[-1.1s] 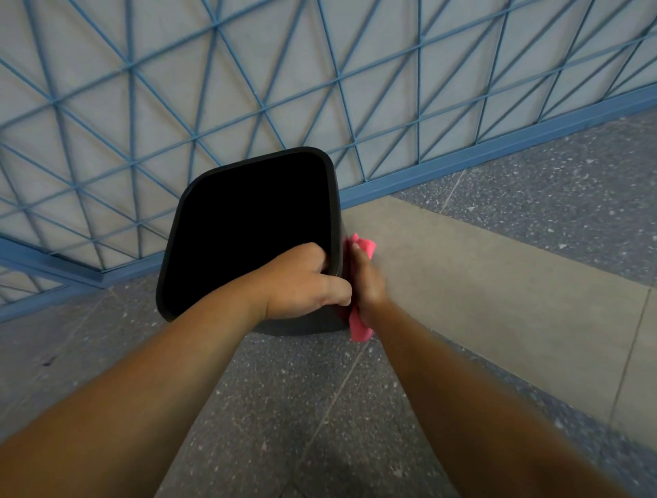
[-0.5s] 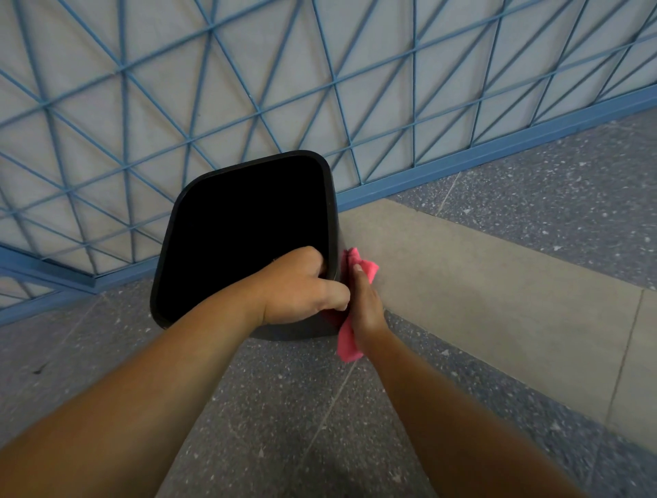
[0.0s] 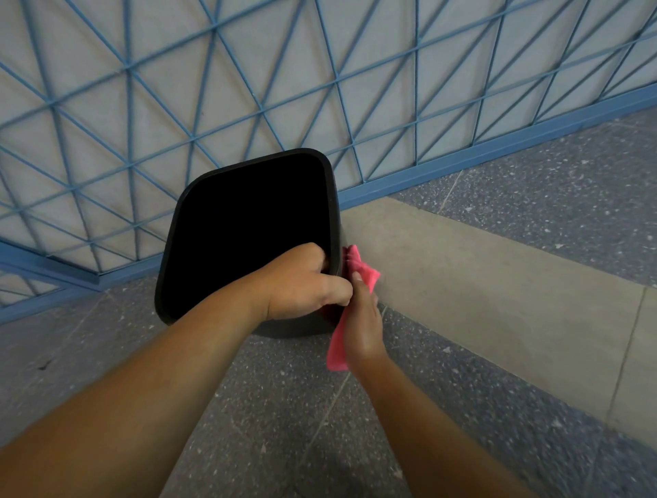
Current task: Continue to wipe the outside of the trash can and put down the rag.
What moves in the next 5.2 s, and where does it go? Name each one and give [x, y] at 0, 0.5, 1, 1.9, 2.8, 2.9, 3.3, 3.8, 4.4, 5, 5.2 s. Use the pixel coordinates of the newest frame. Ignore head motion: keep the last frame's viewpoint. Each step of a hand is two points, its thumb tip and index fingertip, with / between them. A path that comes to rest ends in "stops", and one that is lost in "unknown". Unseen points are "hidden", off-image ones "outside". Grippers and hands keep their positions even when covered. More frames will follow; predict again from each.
black plastic trash can: [257, 242] [255, 245] [253, 242] [264, 234] [261, 246] [256, 248] [253, 254] [248, 258] [240, 273] [235, 266] [235, 261]
pink rag: [349, 308] [353, 303] [347, 311] [335, 186] [376, 290] [380, 271] [350, 283] [373, 315] [387, 287] [335, 300] [341, 320]
left hand: [356, 300]/[333, 297] [356, 296]/[328, 294] [351, 298]/[332, 294] [332, 304]/[330, 305] [355, 311]/[340, 298] [342, 328]/[327, 300] [320, 317]/[299, 318] [339, 319]/[293, 310] [249, 314]/[248, 310] [326, 268]/[298, 291] [316, 295]/[278, 300]
right hand: [358, 271]/[348, 251] [354, 255]/[347, 246] [351, 272]/[348, 252] [334, 166]/[311, 152] [372, 294]/[379, 257] [372, 279]/[386, 232] [351, 284]/[342, 256] [357, 272]/[356, 285] [393, 244]/[377, 248] [344, 263]/[329, 255] [346, 282]/[345, 284]

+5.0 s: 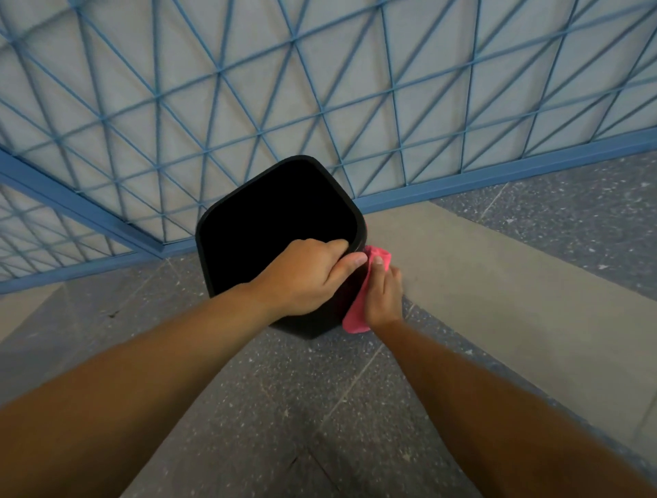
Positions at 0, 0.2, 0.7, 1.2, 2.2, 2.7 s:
black plastic trash can: [284, 244] [285, 240] [287, 231] [303, 216] [296, 215] [296, 215]
pink rag: [366, 290] [370, 310] [425, 297] [419, 291] [462, 259] [461, 239]
left hand: [364, 253]/[337, 271] [353, 275]/[319, 276] [322, 264]/[322, 262] [351, 238]/[349, 230] [441, 217]/[450, 215] [427, 211]/[428, 209]
right hand: [379, 255]/[366, 248] [379, 275]/[377, 278] [433, 249]/[423, 265] [416, 246]/[405, 258] [473, 224]/[465, 223] [473, 221]/[481, 219]

